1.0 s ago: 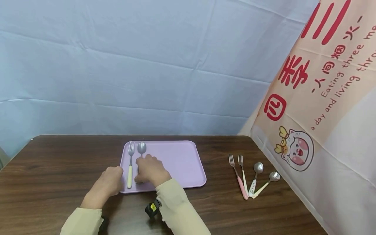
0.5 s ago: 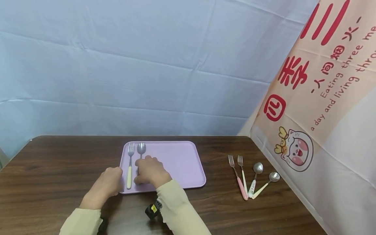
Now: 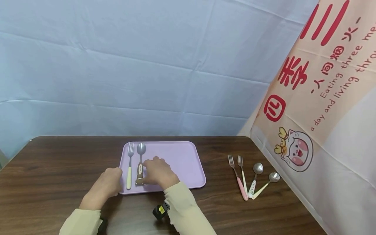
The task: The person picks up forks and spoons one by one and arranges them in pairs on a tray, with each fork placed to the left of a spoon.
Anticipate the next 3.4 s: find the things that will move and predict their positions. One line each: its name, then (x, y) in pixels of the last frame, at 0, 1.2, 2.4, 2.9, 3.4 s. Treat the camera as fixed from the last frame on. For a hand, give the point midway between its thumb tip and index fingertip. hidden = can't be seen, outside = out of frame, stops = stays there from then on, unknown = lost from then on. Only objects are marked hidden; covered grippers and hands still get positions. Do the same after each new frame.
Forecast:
right hand: (147, 177) (179, 171) (207, 171) (219, 169) (232, 174)

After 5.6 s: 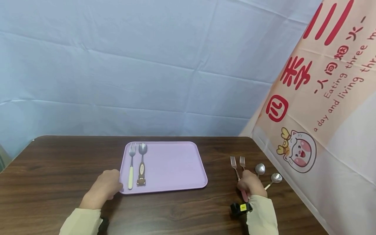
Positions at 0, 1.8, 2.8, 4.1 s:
pink-handled fork: (239, 177) (236, 173) (221, 169) (203, 166)
right hand: (248, 189) (242, 180) (227, 177) (206, 172)

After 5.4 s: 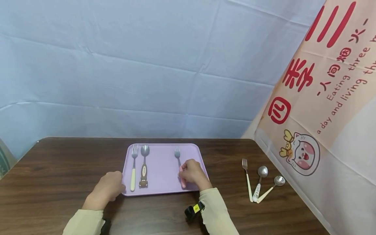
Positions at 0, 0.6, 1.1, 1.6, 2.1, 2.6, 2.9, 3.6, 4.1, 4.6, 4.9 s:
pink-handled fork: (180, 168) (173, 168) (167, 168) (163, 167) stops
right hand: (185, 172) (179, 173) (172, 174) (168, 173) (166, 173) (166, 173) (166, 173) (166, 174) (166, 174) (169, 180) (170, 180)

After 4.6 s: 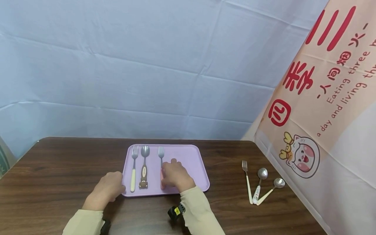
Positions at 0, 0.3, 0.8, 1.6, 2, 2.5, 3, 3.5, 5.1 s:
right hand: (169, 181) (169, 180) (175, 176) (195, 175) (203, 176) (213, 179) (223, 178) (236, 179) (258, 186)

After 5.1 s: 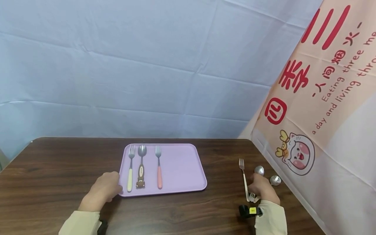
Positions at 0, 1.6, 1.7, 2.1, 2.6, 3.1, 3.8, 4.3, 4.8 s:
spoon with white patterned handle: (258, 172) hidden (255, 183) (256, 181) (257, 178) (255, 176) (244, 174) (231, 169) (223, 167)

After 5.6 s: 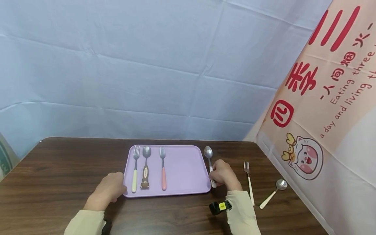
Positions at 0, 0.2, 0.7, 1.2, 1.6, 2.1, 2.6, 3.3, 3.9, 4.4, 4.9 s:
spoon with white patterned handle: (211, 167) (207, 167) (196, 167) (184, 167) (177, 167) (174, 168) stops
right hand: (217, 175) (214, 175) (203, 174) (191, 175) (184, 175) (181, 175) (180, 175) (179, 176) (179, 177) (178, 175) (176, 175)

